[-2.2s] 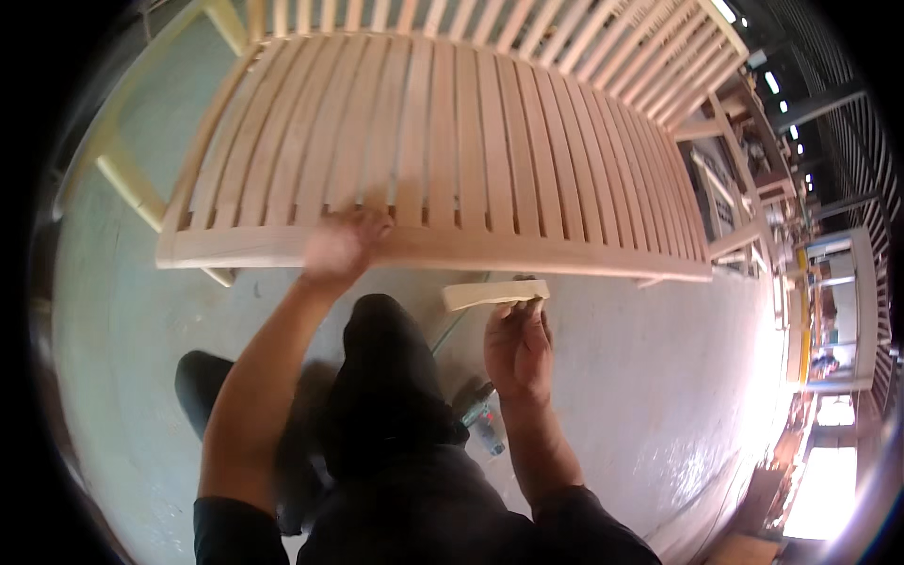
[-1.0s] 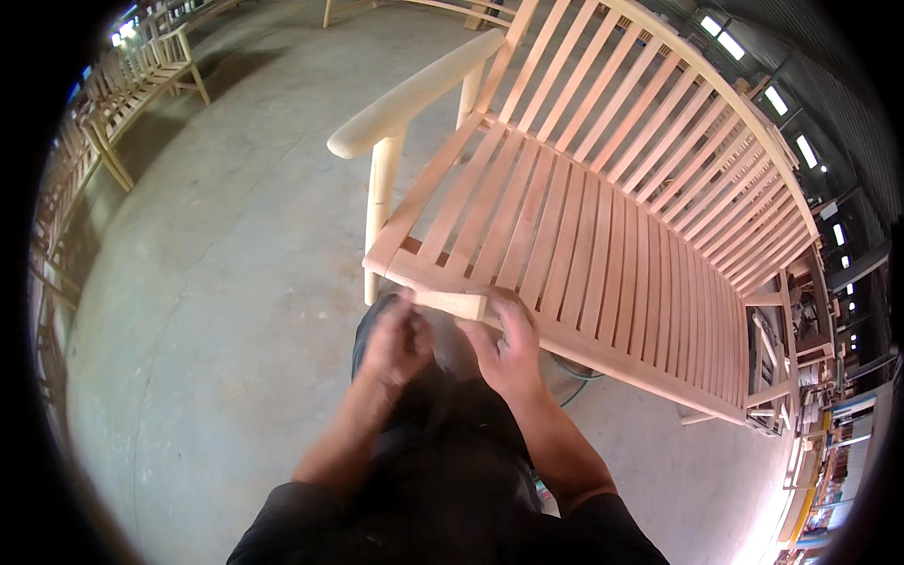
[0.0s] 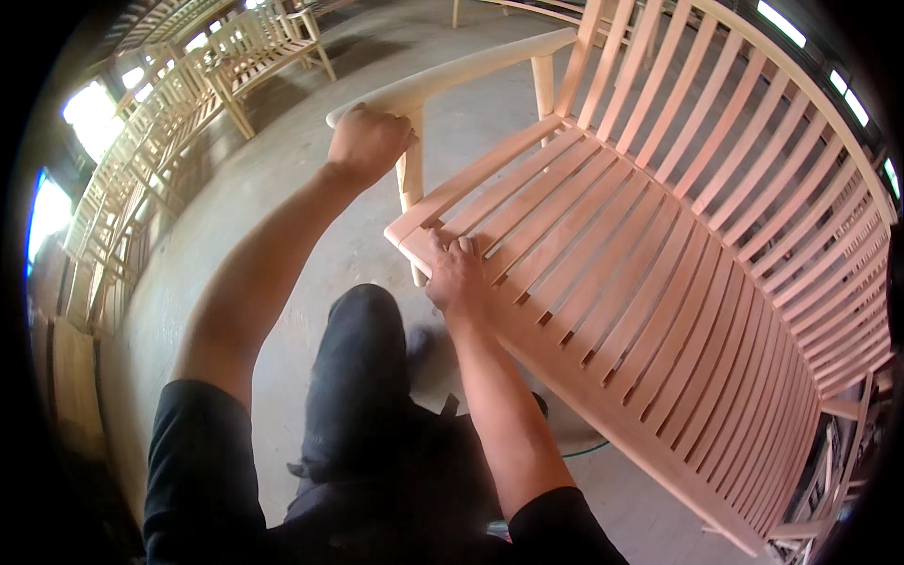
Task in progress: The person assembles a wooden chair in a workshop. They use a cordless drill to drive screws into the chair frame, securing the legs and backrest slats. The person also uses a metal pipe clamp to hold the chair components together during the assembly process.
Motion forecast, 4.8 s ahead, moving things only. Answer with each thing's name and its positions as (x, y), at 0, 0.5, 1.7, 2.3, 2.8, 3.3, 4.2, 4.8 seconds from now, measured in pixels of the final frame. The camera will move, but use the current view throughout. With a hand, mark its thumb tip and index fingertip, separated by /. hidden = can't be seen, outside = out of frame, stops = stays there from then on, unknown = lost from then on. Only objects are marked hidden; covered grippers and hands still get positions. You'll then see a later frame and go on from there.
teal cordless drill: (512, 535) (512, 535) (512, 535) (512, 535) (512, 535) (512, 535) outside outside
left hand: (411, 143)/(395, 140) (415, 145)/(398, 154) (412, 158)/(399, 159) (421, 158)/(408, 165) (416, 154)/(414, 146) (403, 198)/(413, 190) (564, 434)/(575, 430) (514, 473)/(522, 483)
right hand: (442, 267)/(438, 230) (443, 266)/(437, 231) (443, 263)/(438, 229) (446, 273)/(436, 231) (462, 309)/(464, 285) (494, 535)/(507, 532) (492, 553)/(504, 555) outside

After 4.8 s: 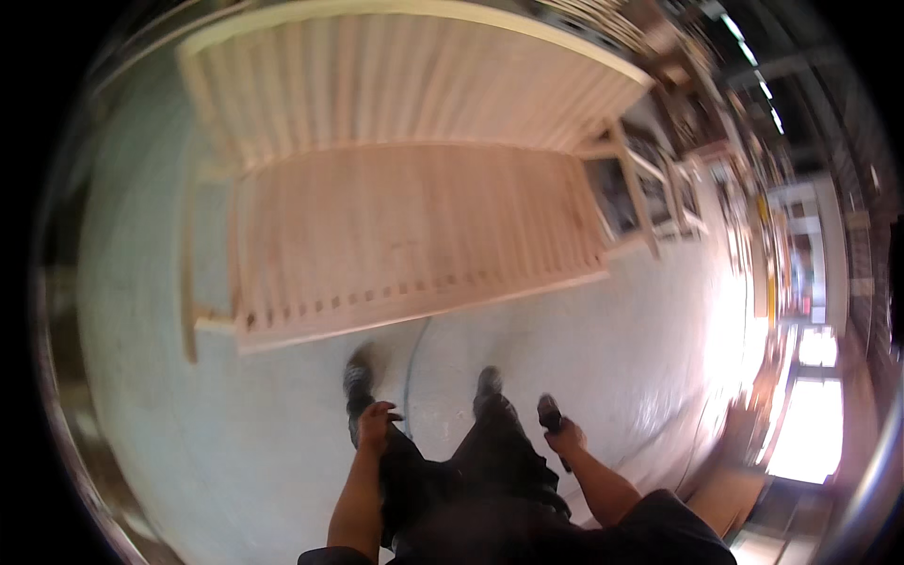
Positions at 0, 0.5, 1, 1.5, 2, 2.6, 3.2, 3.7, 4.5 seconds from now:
teal cordless drill: (551, 420) (594, 387) (616, 383) (618, 385) (529, 335) (363, 262) (351, 256) stops
left hand: (388, 408)/(394, 408) (515, 367)/(515, 374) (575, 366)/(569, 371) (527, 401)/(524, 400) (454, 438)/(458, 425) (289, 390)/(293, 381) (222, 301)/(225, 308) (231, 343)/(242, 342) (236, 329)/(238, 334)
right hand: (547, 433)/(557, 425) (602, 401)/(601, 385) (628, 395)/(624, 380) (626, 398)/(623, 384) (545, 350)/(543, 326) (384, 270)/(371, 246) (367, 262)/(355, 238) (269, 329)/(257, 308) (273, 330)/(256, 306)

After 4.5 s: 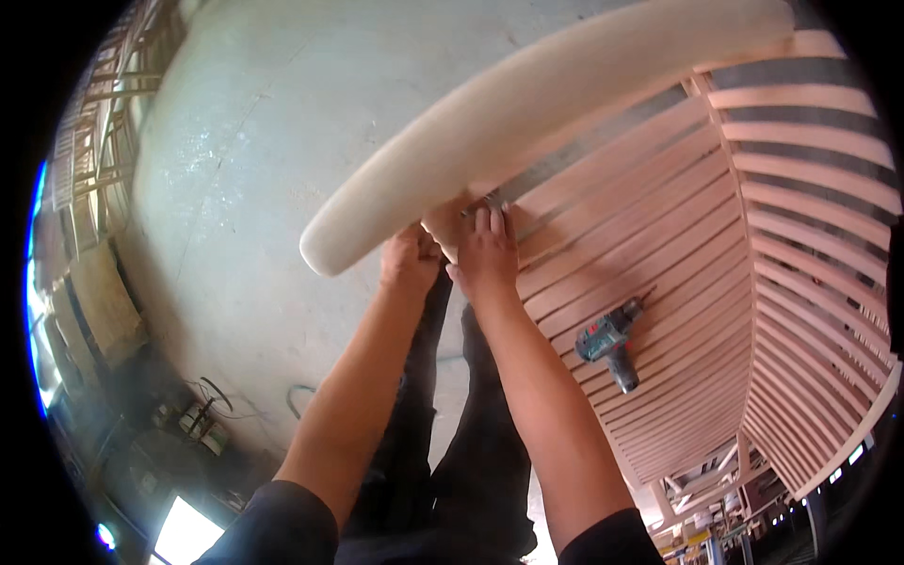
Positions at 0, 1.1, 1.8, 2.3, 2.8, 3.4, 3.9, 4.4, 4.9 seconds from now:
teal cordless drill: (609, 336) (609, 336) (609, 336) (609, 336) (609, 336) (609, 336) (623, 324) (548, 479) (460, 543)
small flat wooden shim: hidden (422, 244) (427, 205) (439, 183) hidden hidden hidden hidden hidden
left hand: (419, 203)/(415, 210) (426, 215)/(448, 225) (431, 189)/(449, 194) (430, 181)/(453, 188) (440, 193)/(445, 198) (456, 226)/(449, 221) (364, 388)/(371, 375) (383, 462)/(388, 453) (434, 499)/(438, 489)
right hand: (455, 258)/(474, 213) (448, 251)/(468, 222) (447, 242)/(469, 218) (449, 243)/(470, 222) (447, 246)/(471, 227) (544, 305)/(560, 276) (614, 354)/(640, 327) (516, 484)/(534, 476) (448, 553)/(458, 550)

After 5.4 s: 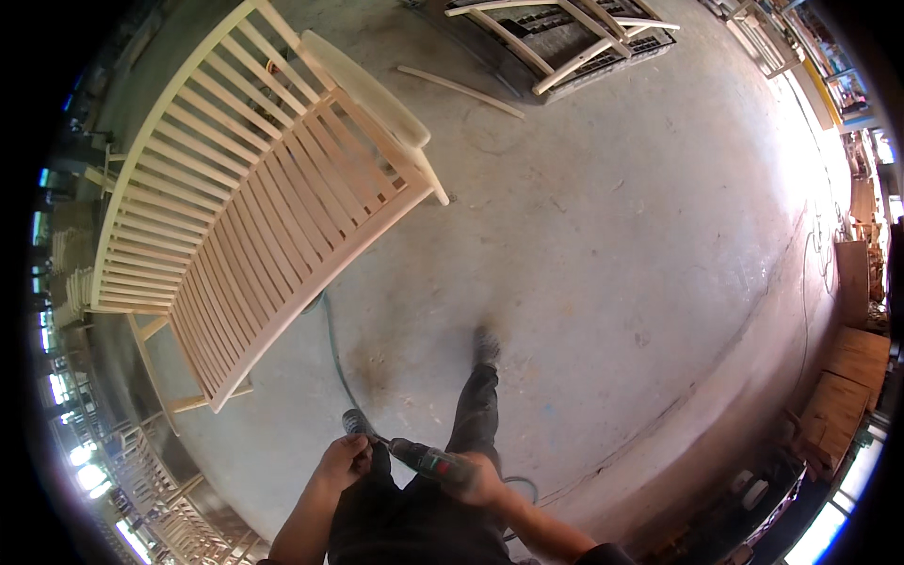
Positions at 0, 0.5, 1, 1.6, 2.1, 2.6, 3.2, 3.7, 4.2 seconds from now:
teal cordless drill: (438, 465) (467, 424) (503, 199) (469, 117) (463, 104) (438, 62) (379, 41) hidden hidden
handful of dark screws: hidden hidden hidden hidden hidden hidden (352, 239) (320, 167) (301, 151)
left hand: (362, 439)/(367, 442) (371, 411)/(372, 407) (337, 328)/(341, 337) (332, 282)/(337, 281) (333, 286)/(337, 273) (310, 271)/(315, 265) (358, 242)/(361, 229) (326, 159)/(324, 144) (311, 146)/(309, 136)
right hand: (444, 487)/(441, 465) (468, 450)/(466, 427) (491, 204)/(502, 183) (469, 124)/(476, 114) (464, 106)/(472, 95) (433, 67)/(438, 54) (364, 52)/(366, 40) (328, 38)/(334, 28) (418, 67)/(412, 70)

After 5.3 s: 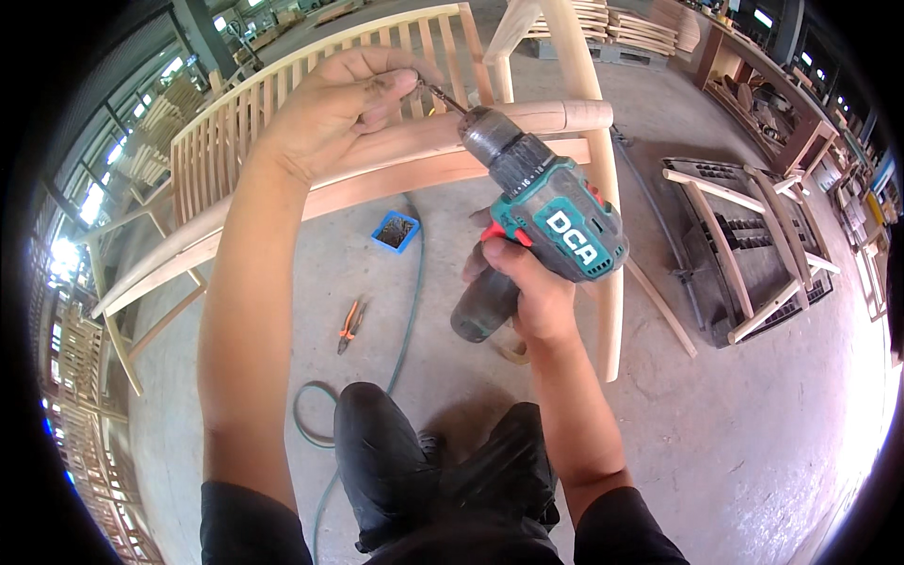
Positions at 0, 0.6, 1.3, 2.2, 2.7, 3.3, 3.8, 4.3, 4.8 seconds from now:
teal cordless drill: (548, 223) (555, 219) (529, 225) (581, 326) (574, 301) (558, 286) stops
single dark screw: (422, 83) (428, 109) (414, 89) (574, 212) (557, 172) (551, 163) (548, 156) hidden hidden
left hand: (413, 79)/(433, 78) (422, 97)/(443, 72) (414, 83)/(427, 81) (467, 173)/(457, 105) (457, 153)/(463, 88) (459, 142)/(460, 84) (459, 140)/(456, 86) (464, 170)/(456, 105) (631, 88)/(565, 104)
right hand: (494, 249)/(494, 219) (508, 252)/(492, 226) (477, 254)/(464, 229) (541, 326)/(536, 302) (534, 301)/(532, 281) (520, 280)/(518, 260) (520, 270)/(510, 248) (517, 279)/(505, 257) (522, 275)/(510, 259)

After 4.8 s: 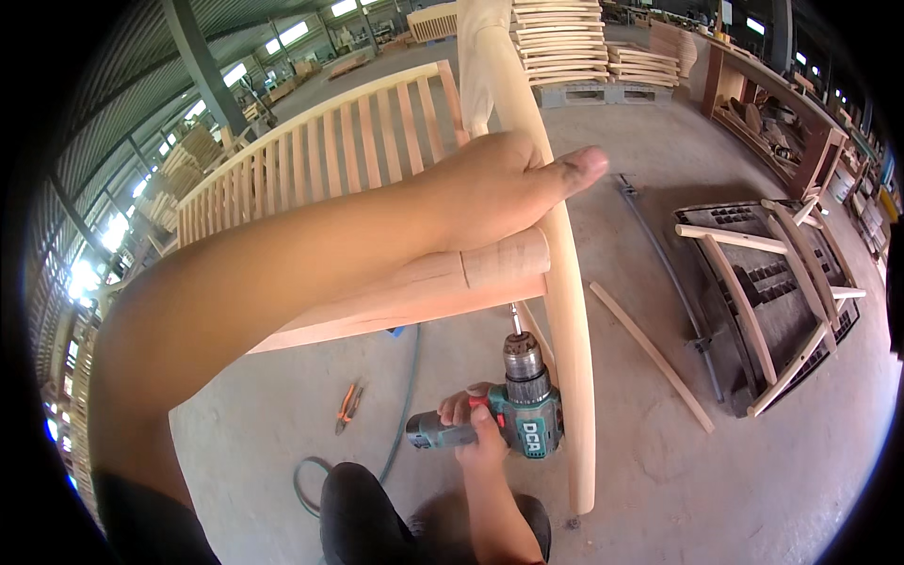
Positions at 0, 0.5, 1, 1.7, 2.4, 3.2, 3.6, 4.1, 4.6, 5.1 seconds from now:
teal cordless drill: (523, 415) (516, 393) (523, 390) (521, 397) (523, 392) (521, 384) (520, 380) (517, 370) (514, 363) (515, 371)
left hand: (601, 180)/(519, 210) (570, 142)/(534, 163) (561, 149)/(544, 161) (557, 149)/(543, 167) (555, 152)/(542, 167) (557, 141)/(544, 166) (556, 141)/(544, 163) (557, 137)/(527, 159) (536, 158)/(471, 180) (533, 164)/(488, 183)
right hand: (482, 412)/(474, 389) (471, 387)/(467, 365) (469, 382)/(472, 359) (466, 388)/(461, 387) (464, 378)/(463, 382) (461, 371)/(460, 375) (462, 361)/(462, 370) (463, 354)/(463, 345) (463, 343)/(472, 338) (461, 352)/(462, 350)

